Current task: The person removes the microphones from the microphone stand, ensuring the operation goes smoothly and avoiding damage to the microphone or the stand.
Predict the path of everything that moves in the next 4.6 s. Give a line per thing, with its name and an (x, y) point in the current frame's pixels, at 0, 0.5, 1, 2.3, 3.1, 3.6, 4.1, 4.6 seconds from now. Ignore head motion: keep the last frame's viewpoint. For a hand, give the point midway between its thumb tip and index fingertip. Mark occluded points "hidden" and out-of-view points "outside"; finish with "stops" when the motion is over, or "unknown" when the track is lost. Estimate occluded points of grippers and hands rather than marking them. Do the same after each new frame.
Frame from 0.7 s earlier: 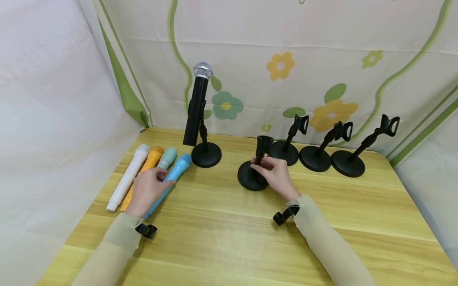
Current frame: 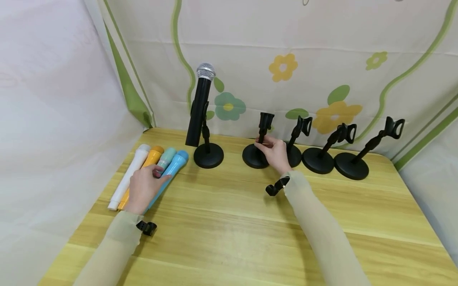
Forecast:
black microphone with silver head: (199, 105) (199, 105) (199, 105) (203, 106) (236, 131) (267, 157) (270, 161) (270, 161)
black microphone stand: (206, 136) (206, 136) (206, 136) (210, 138) (235, 163) (260, 184) stops
left hand: (164, 175) (163, 173) (175, 163) (209, 141) (233, 159) (263, 182) (266, 182) (248, 141)
right hand: (256, 141) (256, 139) (258, 146) (257, 159) (271, 158) (272, 182) (268, 192) (266, 193)

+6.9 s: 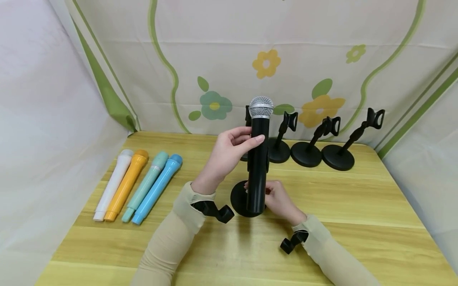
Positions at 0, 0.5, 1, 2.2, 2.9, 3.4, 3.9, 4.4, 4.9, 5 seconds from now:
black microphone with silver head: (258, 156) (259, 155) (259, 152) (256, 137) (257, 137) (259, 135) (258, 132) (256, 128) (255, 122) (255, 122)
black microphone stand: (251, 181) (251, 181) (252, 181) (251, 182) (253, 172) stops
left hand: (260, 133) (259, 130) (260, 127) (257, 112) (259, 112) (260, 110) (258, 107) (255, 101) (254, 95) (254, 94)
right hand: (248, 191) (249, 191) (249, 192) (248, 191) (250, 182) stops

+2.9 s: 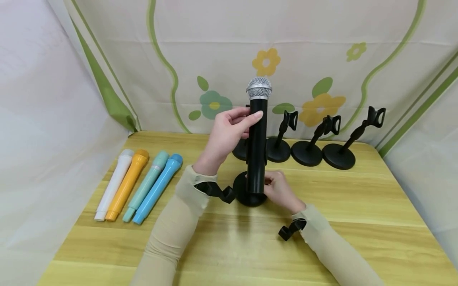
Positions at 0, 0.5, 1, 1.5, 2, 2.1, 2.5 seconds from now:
black microphone with silver head: (257, 137) (258, 134) (257, 131) (256, 127) (255, 122) (255, 121) (253, 115)
left hand: (258, 112) (260, 109) (258, 106) (255, 100) (253, 95) (254, 94) (251, 88)

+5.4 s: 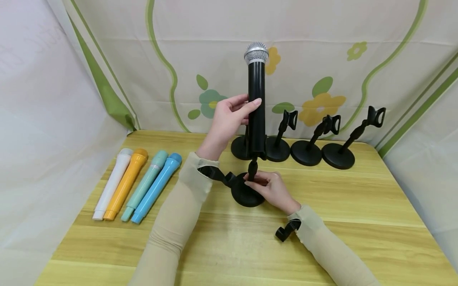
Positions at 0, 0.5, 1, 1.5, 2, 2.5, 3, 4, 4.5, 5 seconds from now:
black microphone with silver head: (257, 98) (257, 94) (247, 88) (231, 89) (221, 97) (207, 117) (191, 142) (171, 183) (171, 188) (167, 187)
left hand: (257, 96) (257, 91) (246, 83) (230, 83) (219, 98) (205, 118) (189, 141) (169, 182) (168, 183) (164, 183)

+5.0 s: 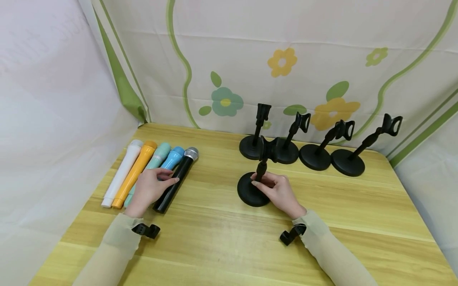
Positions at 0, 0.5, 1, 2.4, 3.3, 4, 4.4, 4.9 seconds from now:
left hand: (173, 177) (172, 180) (171, 173) (258, 144) (272, 145) (271, 148) (271, 149) (270, 154)

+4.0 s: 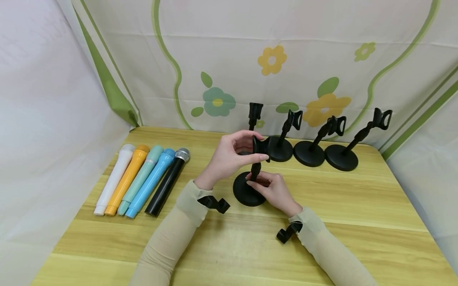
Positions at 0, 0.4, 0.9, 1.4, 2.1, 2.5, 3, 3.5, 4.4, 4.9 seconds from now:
black microphone stand: (255, 170) (255, 170) (256, 171) (255, 171) (256, 172) (255, 172) (256, 173) (256, 172) (254, 167) (233, 145)
left hand: (264, 147) (264, 149) (263, 153) (264, 155) (263, 154) (263, 153) (258, 153) (229, 159) (208, 176) (209, 183)
right hand: (248, 182) (249, 182) (249, 182) (249, 182) (249, 182) (249, 182) (249, 182) (249, 181) (246, 177) (226, 155)

